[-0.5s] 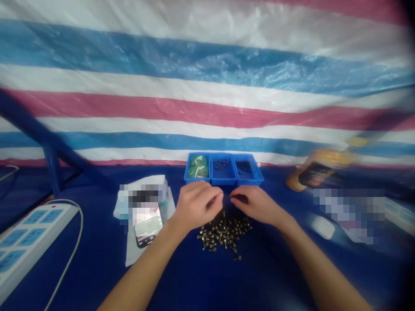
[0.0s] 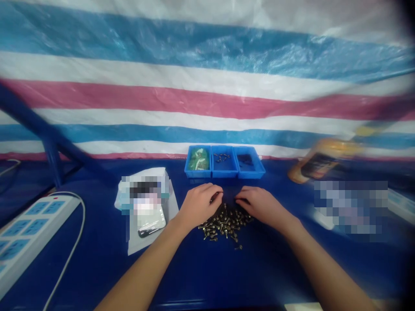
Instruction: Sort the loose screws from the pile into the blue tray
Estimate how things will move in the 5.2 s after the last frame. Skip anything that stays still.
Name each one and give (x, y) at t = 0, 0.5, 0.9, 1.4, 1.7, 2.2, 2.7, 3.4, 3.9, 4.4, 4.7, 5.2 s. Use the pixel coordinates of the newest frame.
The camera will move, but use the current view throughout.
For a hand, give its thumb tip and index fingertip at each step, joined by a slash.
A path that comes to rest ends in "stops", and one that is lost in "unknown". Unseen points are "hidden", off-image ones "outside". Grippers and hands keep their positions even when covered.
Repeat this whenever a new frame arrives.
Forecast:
left hand: (219, 194)/(222, 195) (217, 192)/(221, 192) (217, 193)/(221, 194) (217, 192)/(221, 193) (217, 192)/(221, 192) (224, 195)/(223, 195) (226, 199)/(224, 199) (221, 197)/(223, 198) (225, 193)/(225, 194) stops
right hand: (239, 200)/(236, 202) (240, 199)/(235, 198) (239, 195)/(233, 195) (237, 194)/(230, 193) (236, 193)/(230, 192) (232, 192)/(227, 188) (229, 194)/(226, 189) (230, 192)/(228, 188) (230, 194)/(229, 188) (230, 192)/(232, 190) (229, 194)/(230, 191) (227, 196)/(228, 194)

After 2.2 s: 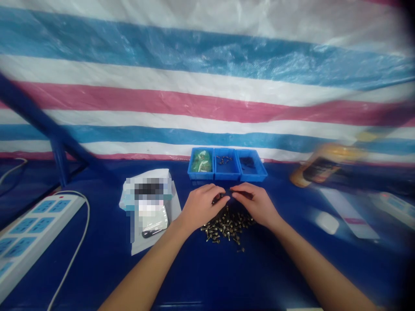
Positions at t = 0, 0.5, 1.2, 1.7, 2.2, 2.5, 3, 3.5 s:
right hand: (235, 194)/(230, 190) (232, 196)/(229, 191) (233, 195)/(231, 190) (233, 196)/(232, 190) (233, 194)/(235, 192) (232, 196)/(233, 193) (230, 198)/(231, 196) (228, 200)/(229, 197)

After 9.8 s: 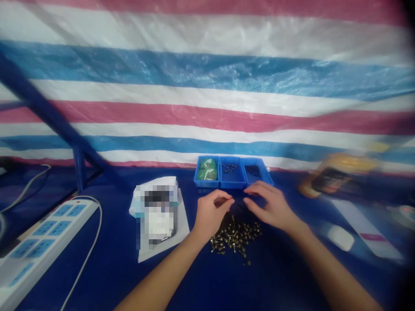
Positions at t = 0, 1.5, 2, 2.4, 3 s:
right hand: (247, 203)/(244, 195) (261, 184)/(259, 184) (240, 206)/(236, 205) (242, 202)/(238, 206) (240, 206)/(236, 212)

